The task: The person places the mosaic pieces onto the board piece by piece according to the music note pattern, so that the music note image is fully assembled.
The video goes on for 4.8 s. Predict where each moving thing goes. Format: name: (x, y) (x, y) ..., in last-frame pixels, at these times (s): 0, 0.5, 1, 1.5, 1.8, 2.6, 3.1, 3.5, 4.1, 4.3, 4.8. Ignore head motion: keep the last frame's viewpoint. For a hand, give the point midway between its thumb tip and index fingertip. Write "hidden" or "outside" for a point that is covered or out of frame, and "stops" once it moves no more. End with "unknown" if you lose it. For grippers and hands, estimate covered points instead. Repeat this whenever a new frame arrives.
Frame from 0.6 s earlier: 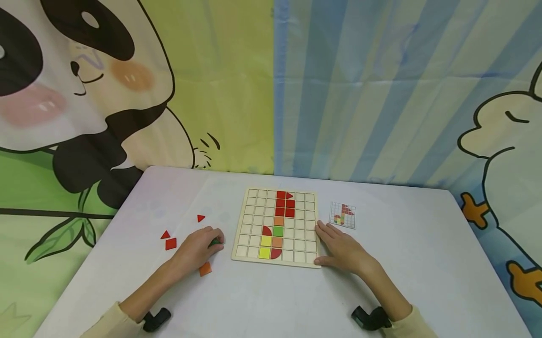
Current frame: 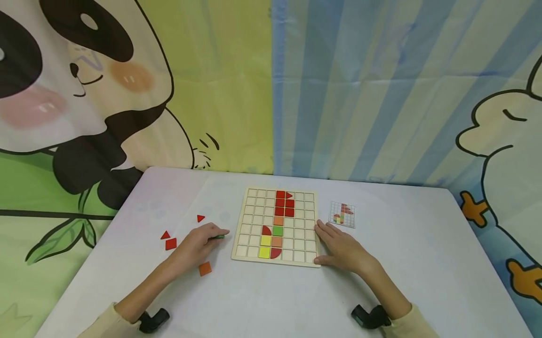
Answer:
green quarter-circle piece: (218, 238) (222, 240) (216, 241) (219, 241) (217, 240) (226, 242) (227, 245) (228, 246) (252, 252) (253, 251) (255, 248)
left hand: (222, 240) (226, 239) (219, 242) (221, 245) (220, 243) (225, 247) (225, 252) (230, 254) (254, 261) stops

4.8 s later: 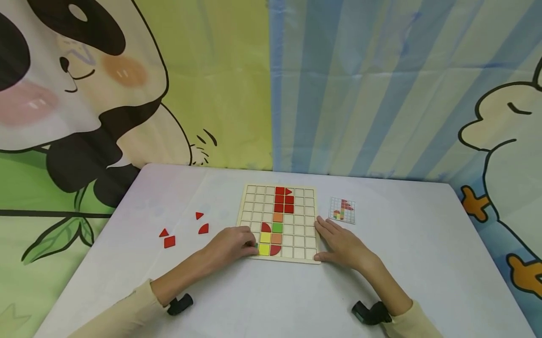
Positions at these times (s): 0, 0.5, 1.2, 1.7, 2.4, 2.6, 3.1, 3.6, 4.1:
orange square piece: (204, 267) (204, 267) (204, 267) (204, 267) (204, 267) (205, 267) (208, 268) (235, 252) (254, 240)
left hand: (255, 255) (253, 256) (186, 253) (168, 248) (185, 255) (202, 274) (207, 276) (234, 258) (254, 247)

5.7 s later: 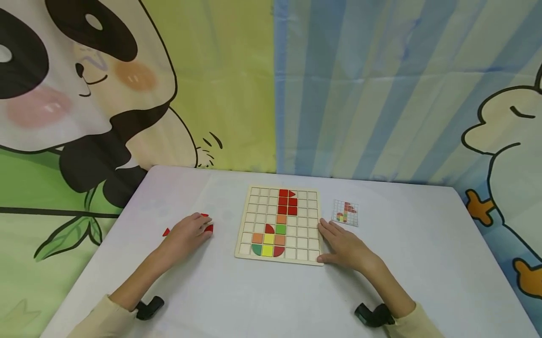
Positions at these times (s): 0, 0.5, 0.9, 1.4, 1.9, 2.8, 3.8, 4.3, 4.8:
red quarter-circle piece: (209, 228) (210, 226) (237, 224) (259, 227) stops
red triangle piece: (205, 215) (205, 215) (205, 215) (205, 215) (205, 215) (205, 215) (205, 215) (205, 216) (225, 211)
left hand: (209, 230) (210, 231) (235, 225) (259, 225) (259, 230) (179, 244) (197, 224) (201, 220) (223, 215)

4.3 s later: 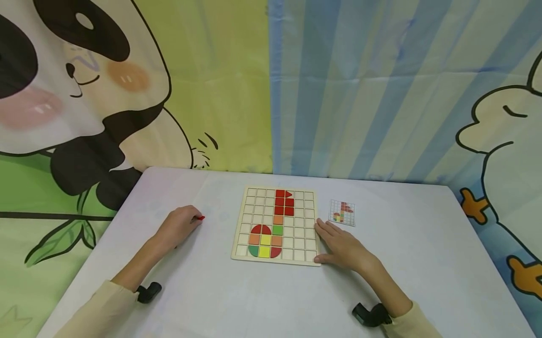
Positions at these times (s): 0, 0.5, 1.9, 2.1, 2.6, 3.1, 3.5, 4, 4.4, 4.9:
red triangle piece: (201, 218) (222, 213) (300, 202) stops
red square piece: (170, 244) (170, 244) (170, 244) (170, 244) (170, 244) (170, 244) (170, 244) (170, 244) (171, 244) (228, 225)
left hand: (197, 222) (220, 216) (296, 207) (295, 208) (288, 203) (166, 223) (155, 235) (164, 241) (167, 250) (226, 232)

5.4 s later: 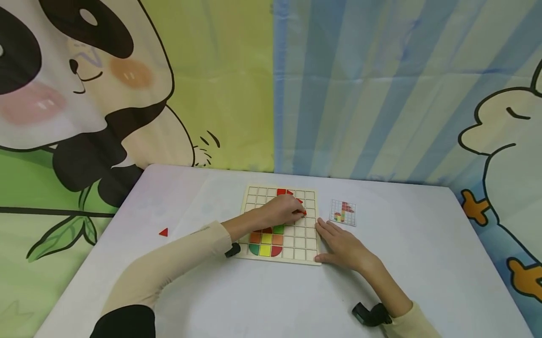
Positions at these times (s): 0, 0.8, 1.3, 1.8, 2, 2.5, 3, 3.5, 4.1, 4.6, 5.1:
red triangle piece: (164, 232) (164, 232) (164, 232) (164, 232) (165, 231) (174, 230) (237, 215) (275, 215) (297, 209) (309, 208) (314, 211)
left hand: (300, 219) (297, 216) (226, 221) (165, 225) (162, 232) (169, 234) (235, 219) (273, 216) (296, 213) (307, 211) (315, 216)

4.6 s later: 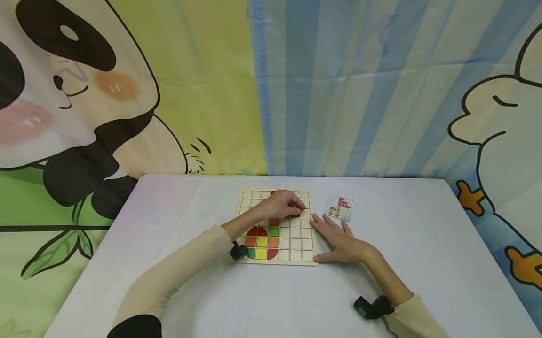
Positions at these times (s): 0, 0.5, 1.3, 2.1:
left hand: (301, 212) (309, 216) (301, 218) (226, 210)

